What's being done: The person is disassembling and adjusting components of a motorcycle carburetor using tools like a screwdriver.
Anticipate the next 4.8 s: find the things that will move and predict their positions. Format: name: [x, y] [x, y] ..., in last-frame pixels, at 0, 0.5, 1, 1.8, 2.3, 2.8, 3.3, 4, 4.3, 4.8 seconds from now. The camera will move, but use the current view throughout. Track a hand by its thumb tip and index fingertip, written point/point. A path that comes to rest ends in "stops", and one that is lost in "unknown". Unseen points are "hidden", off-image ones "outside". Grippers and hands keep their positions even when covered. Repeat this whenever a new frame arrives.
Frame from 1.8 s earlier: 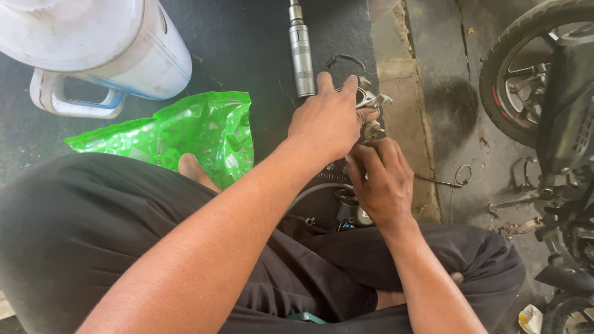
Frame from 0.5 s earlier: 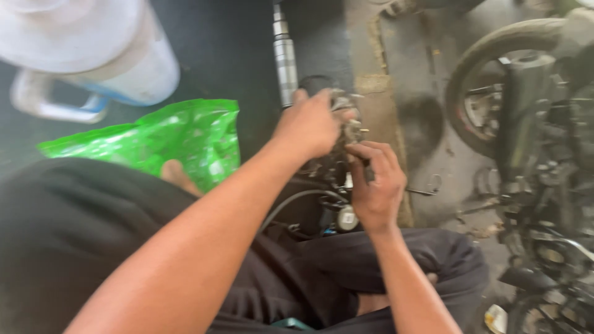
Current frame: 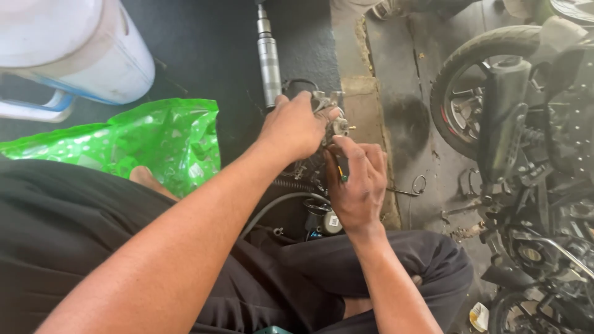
screwdriver shaft with yellow sleeve: [340, 172] [340, 172] [340, 172] [340, 172] [340, 171] [340, 171] [384, 165] [372, 182] [361, 189] [354, 189]
green screwdriver handle: [344, 179] [344, 179] [344, 179] hidden hidden [353, 208] [373, 203] [424, 220] [393, 234] [382, 234]
left hand: [335, 109]/[308, 104] [334, 107]/[307, 104] [333, 105]/[304, 101] [333, 107]/[303, 100] [335, 113]/[303, 97] [333, 113]/[303, 98] [329, 113]/[299, 98] [331, 111]/[297, 104] stops
right hand: [330, 155]/[339, 136] [329, 154]/[333, 135] [332, 154]/[334, 141] [351, 165]/[352, 151] [333, 175]/[331, 147] [342, 178]/[351, 168] [382, 173]/[397, 136] [350, 167]/[359, 159] [341, 168]/[349, 160] [335, 167]/[341, 161]

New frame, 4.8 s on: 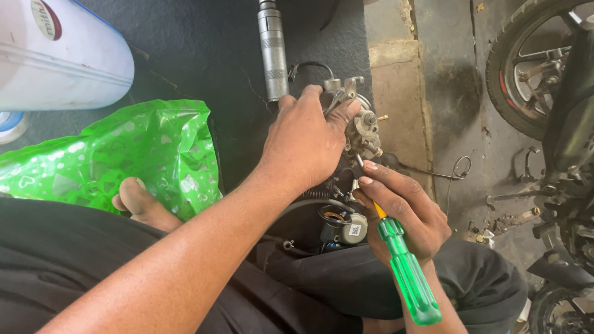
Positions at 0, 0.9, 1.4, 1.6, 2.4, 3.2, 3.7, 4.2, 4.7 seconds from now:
screwdriver shaft with yellow sleeve: [380, 209] [380, 208] [378, 208] [398, 212] [410, 197] [417, 186] [420, 191] [421, 195] [415, 193]
green screwdriver handle: [410, 274] [413, 272] [411, 271] [440, 278] [479, 245] [491, 214] [496, 230] [492, 233] [487, 232]
left hand: [355, 106]/[313, 91] [356, 109]/[314, 91] [356, 110]/[314, 92] [356, 110]/[314, 93] [361, 118]/[315, 95] stops
right hand: [356, 184]/[364, 178] [355, 185]/[364, 180] [354, 186]/[362, 180] [373, 186]/[381, 179] [381, 185]/[388, 174] [391, 180]/[390, 166] [392, 183]/[393, 172] [392, 184]/[392, 177] [386, 184]/[388, 174]

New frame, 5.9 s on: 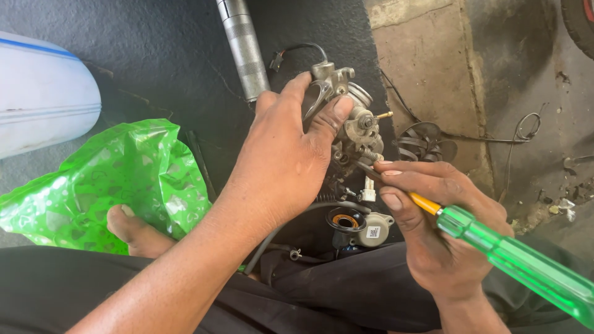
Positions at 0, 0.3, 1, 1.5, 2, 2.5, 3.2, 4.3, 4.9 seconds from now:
screwdriver shaft with yellow sleeve: [424, 203] [417, 204] [424, 208] [409, 205] [431, 203] [431, 192] [402, 181] [441, 200] [414, 186]
green screwdriver handle: [522, 264] [514, 265] [512, 266] [507, 265] [529, 256] [533, 231] [514, 211] [549, 259] [507, 215]
left hand: [345, 102]/[300, 76] [345, 103]/[299, 75] [345, 103]/[296, 77] [347, 102]/[299, 75] [346, 105]/[301, 75] [349, 106]/[303, 74] [356, 117]/[303, 78] [345, 94]/[295, 82] [360, 116]/[309, 74]
right hand: [388, 186]/[393, 174] [382, 188]/[387, 173] [382, 187]/[391, 174] [372, 189]/[378, 174] [391, 185]/[396, 173] [389, 181]/[395, 165] [364, 178]/[376, 158] [396, 186]/[406, 165] [371, 177]/[385, 159]

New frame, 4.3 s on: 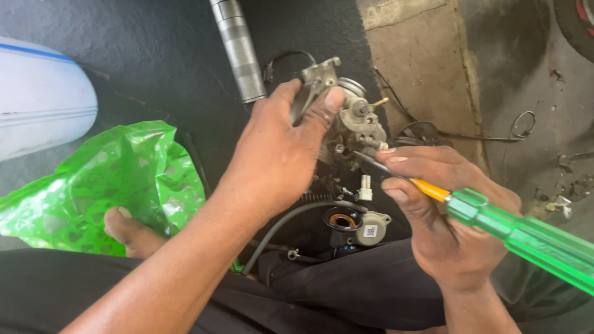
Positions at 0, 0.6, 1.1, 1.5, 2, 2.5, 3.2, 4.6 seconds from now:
metal carburetor body: [342, 116] [340, 118] [340, 119] [341, 116] [340, 119] [342, 122] [336, 121] [346, 95]
screwdriver shaft with yellow sleeve: [430, 190] [405, 178] [393, 172] [437, 168] [401, 168] [424, 186] [381, 180] [354, 156]
left hand: [336, 94]/[289, 85] [351, 114]/[301, 77] [355, 116]/[303, 77] [351, 115]/[300, 79] [353, 117]/[302, 80] [351, 123]/[304, 74] [351, 123]/[302, 79] [329, 75]/[304, 60]
right hand: [387, 179]/[396, 158] [363, 172]/[376, 154] [355, 171]/[367, 153] [396, 164]/[404, 155] [363, 167]/[374, 153] [378, 176]/[391, 157] [346, 178]/[358, 158] [350, 161]/[364, 166]

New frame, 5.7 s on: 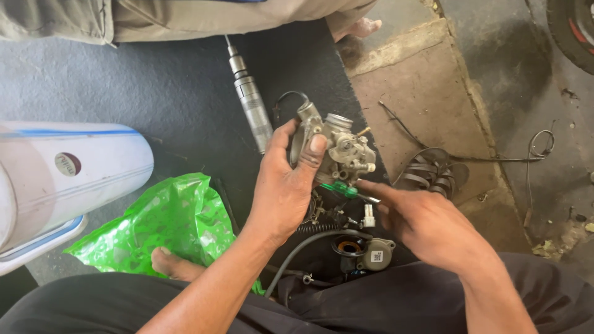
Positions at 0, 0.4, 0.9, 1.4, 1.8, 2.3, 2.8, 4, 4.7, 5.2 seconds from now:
metal carburetor body: [334, 153] [337, 156] [315, 151] [330, 154] [339, 153] [336, 156] [336, 155] [340, 155] stops
screwdriver shaft with yellow sleeve: [369, 199] [390, 207] [421, 220] [432, 197] [418, 210] [407, 203] [401, 200] [430, 216] [412, 212] [409, 204]
left hand: [321, 142]/[301, 122] [325, 149]/[300, 124] [309, 139]/[273, 126] [331, 148]/[295, 127] [331, 142]/[303, 130] [339, 149]/[307, 130] [342, 152]/[309, 130] [327, 139]/[314, 143] stops
right hand: [380, 214]/[361, 179] [393, 225]/[359, 185] [425, 198]/[399, 187] [395, 193]/[388, 174] [379, 198]/[385, 183] [369, 200]/[374, 183] [363, 198]/[371, 181] [388, 199]/[397, 187] [369, 201]/[380, 187] [366, 192]/[376, 178]

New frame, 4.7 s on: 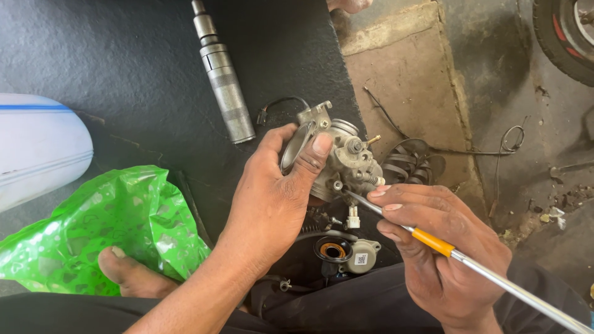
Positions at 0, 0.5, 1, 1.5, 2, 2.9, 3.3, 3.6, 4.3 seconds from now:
screwdriver shaft with yellow sleeve: [432, 242] [429, 230] [483, 228] [443, 232] [435, 224] [463, 228] [449, 228] [455, 234] [443, 225]
left hand: [327, 138]/[300, 133] [331, 140]/[300, 131] [333, 143]/[303, 130] [348, 154]/[301, 122] [352, 159]/[303, 117] [351, 156]/[303, 118] [351, 151]/[306, 121] [348, 149]/[301, 122] [343, 147]/[306, 118]
right hand: [378, 222]/[392, 205] [374, 210]/[387, 193] [420, 205]/[436, 194] [382, 212]/[399, 195] [378, 208]/[396, 193] [399, 209]/[419, 203] [388, 201]/[411, 193] [393, 205]/[413, 201] [386, 198]/[406, 196]

